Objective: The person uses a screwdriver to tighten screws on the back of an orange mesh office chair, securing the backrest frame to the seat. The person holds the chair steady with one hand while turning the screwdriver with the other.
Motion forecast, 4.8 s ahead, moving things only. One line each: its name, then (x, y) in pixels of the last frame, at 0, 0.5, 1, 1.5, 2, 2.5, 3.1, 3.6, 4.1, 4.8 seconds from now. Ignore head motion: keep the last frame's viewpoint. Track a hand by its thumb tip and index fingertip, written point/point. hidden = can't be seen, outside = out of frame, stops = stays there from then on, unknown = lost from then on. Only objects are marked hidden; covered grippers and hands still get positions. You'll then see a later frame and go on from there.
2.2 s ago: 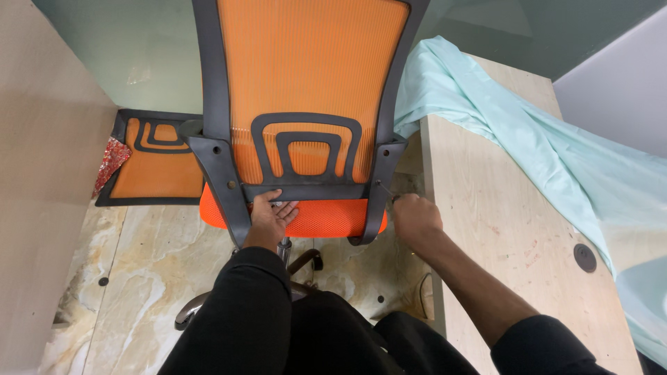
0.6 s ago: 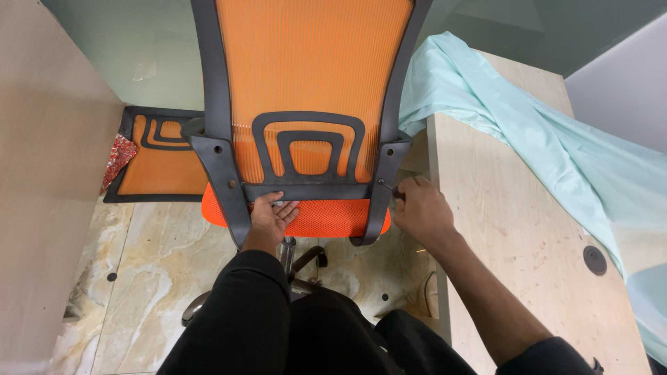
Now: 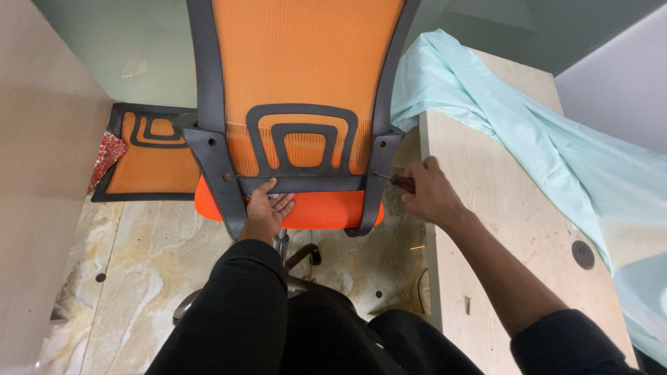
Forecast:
red and black screwdriver: (399, 182) (389, 176) (385, 183) (399, 181) (397, 177) (394, 181) (400, 188) (393, 189) (396, 192) (388, 209)
right hand: (403, 194)/(409, 176) (386, 181)/(391, 182) (394, 202)/(395, 193) (399, 189)/(405, 189) (396, 178)/(405, 183) (399, 196)/(406, 189) (394, 184)/(406, 200) (403, 205)/(404, 199) (396, 194)/(399, 203) (354, 211)/(388, 210)

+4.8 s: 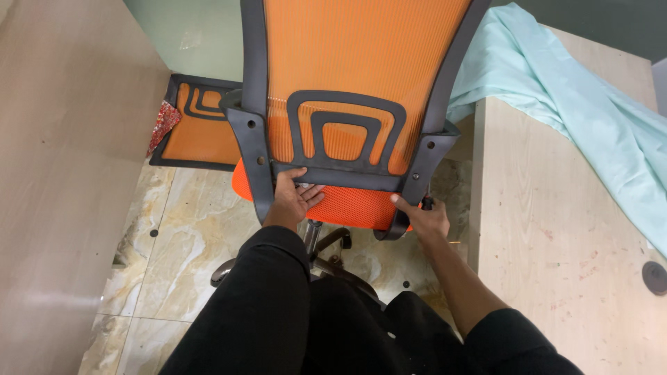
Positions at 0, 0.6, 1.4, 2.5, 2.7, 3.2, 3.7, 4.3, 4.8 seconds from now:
orange mesh office chair: (345, 119) (346, 122) (349, 128) (361, 135) (364, 143) (371, 148) (369, 149) (367, 159) (361, 159)
red and black screwdriver: (427, 202) (424, 209) (423, 221) hidden hidden hidden hidden (370, 213) (356, 213)
left hand: (302, 169)/(307, 175) (307, 183)/(313, 187) (302, 187)/(301, 194) (254, 174)/(259, 186) (260, 188)/(262, 201) (260, 192)/(265, 201) (266, 199)/(263, 209) (263, 212)/(257, 224) (252, 211)/(260, 225)
right hand: (391, 200)/(428, 203) (385, 225)/(434, 213) (381, 234)/(420, 223) (391, 243)/(422, 231) (398, 246)/(423, 230) (402, 253)/(416, 251) (411, 241)/(424, 251) (354, 206)/(350, 203) (343, 204)/(347, 209)

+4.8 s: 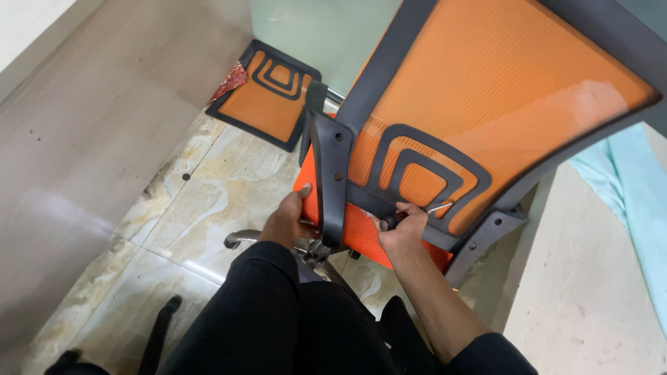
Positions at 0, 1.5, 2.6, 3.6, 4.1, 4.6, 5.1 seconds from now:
orange mesh office chair: (429, 167) (442, 161) (426, 155) (429, 154) (431, 152) (434, 150) (434, 147)
red and black screwdriver: (409, 216) (426, 219) (499, 268) (488, 280) (497, 265) (511, 267) (504, 261)
left hand: (309, 183)/(306, 199) (321, 195)/(318, 203) (311, 181)/(307, 202) (315, 181)/(312, 200) (318, 181)/(315, 200) (320, 181)/(314, 198) (324, 182)/(322, 195)
right hand: (399, 203)/(401, 209) (411, 216)/(411, 221) (498, 281)/(499, 271) (491, 293)/(494, 284) (498, 282)/(505, 268) (523, 273)/(549, 279) (506, 273)/(524, 275)

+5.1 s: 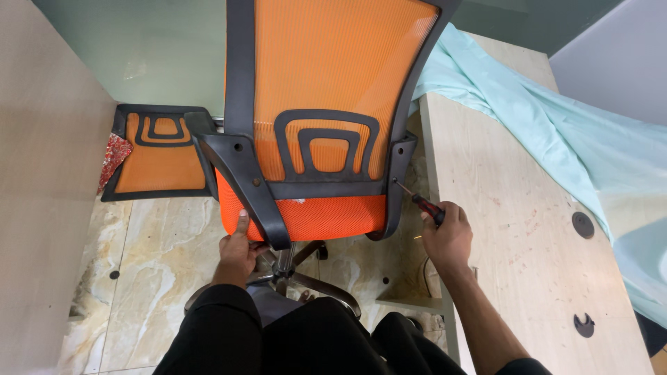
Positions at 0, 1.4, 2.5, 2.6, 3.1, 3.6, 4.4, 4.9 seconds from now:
left hand: (244, 211)/(251, 223) (245, 220)/(254, 229) (244, 223)/(252, 231) (244, 223)/(252, 230) (246, 222)/(255, 228) (246, 228)/(255, 234) (251, 223)/(258, 230) (248, 228)/(255, 234)
right hand: (428, 212)/(441, 207) (426, 205)/(425, 211) (432, 202)/(433, 214) (423, 204)/(438, 208) (437, 199)/(443, 207) (441, 203)/(448, 213) (428, 206)/(438, 213) (426, 201)/(426, 209)

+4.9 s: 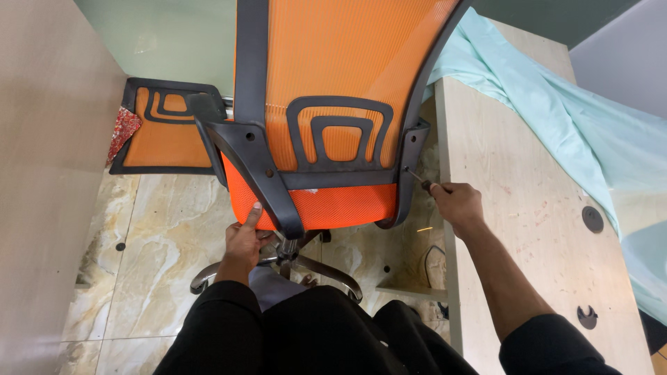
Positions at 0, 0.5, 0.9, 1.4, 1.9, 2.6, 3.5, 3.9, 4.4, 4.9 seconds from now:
orange mesh office chair: (341, 122) (341, 122) (338, 124) (341, 127) (340, 122) (339, 120) (338, 125) (338, 121) (340, 133) (327, 138)
red and black screwdriver: (427, 186) (434, 183) (431, 193) (433, 192) (437, 191) (431, 180) (431, 188) (431, 212) (425, 206) (409, 202)
left hand: (256, 205)/(262, 211) (257, 204)/(255, 215) (257, 207)/(259, 216) (253, 207)/(257, 218) (254, 205)/(253, 217) (257, 200)/(257, 213) (255, 210)/(254, 223) (251, 204)/(252, 218) (250, 215)/(239, 231) (236, 227)/(241, 239)
right hand: (435, 185)/(435, 194) (435, 193)/(441, 184) (437, 185)/(433, 194) (438, 197)/(442, 205) (443, 202)/(447, 195) (439, 189)/(442, 183) (439, 183)/(441, 195) (423, 227)/(431, 236) (409, 206)/(413, 206) (395, 203)/(399, 202)

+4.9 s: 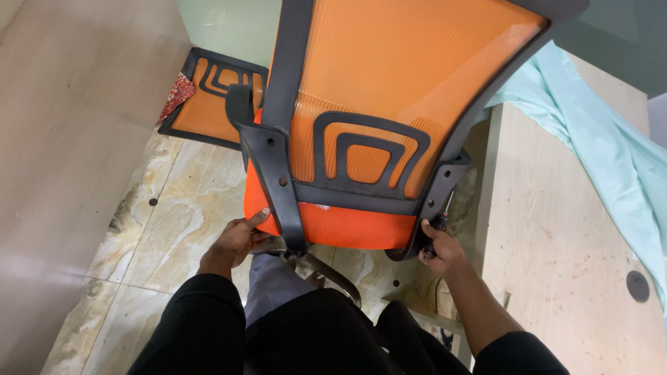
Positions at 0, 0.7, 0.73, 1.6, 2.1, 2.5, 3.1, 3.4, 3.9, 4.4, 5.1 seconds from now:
orange mesh office chair: (370, 142) (351, 139) (350, 140) (351, 137) (350, 142) (351, 136) (350, 124) stops
red and black screwdriver: (439, 223) (426, 224) (425, 225) (428, 221) (433, 208) (431, 224) (432, 223) (432, 224) (437, 222) (434, 220) (428, 221)
left hand: (264, 210)/(266, 222) (258, 182)/(235, 177) (272, 187)/(255, 184) (344, 190)/(340, 192) (341, 195)/(338, 197) (337, 191)/(335, 191) (337, 181)/(334, 177) (335, 176)/(336, 177) (335, 176)/(334, 177) (334, 173)/(330, 175) (332, 174)/(329, 176)
right hand: (424, 222)/(428, 222) (406, 227)/(419, 218) (405, 227)/(418, 218) (406, 226)/(419, 219) (415, 205)/(429, 204) (422, 238)/(428, 218) (427, 233)/(434, 222) (434, 237)/(433, 222) (439, 230)/(440, 222) (434, 235)/(439, 218) (426, 244)/(428, 219)

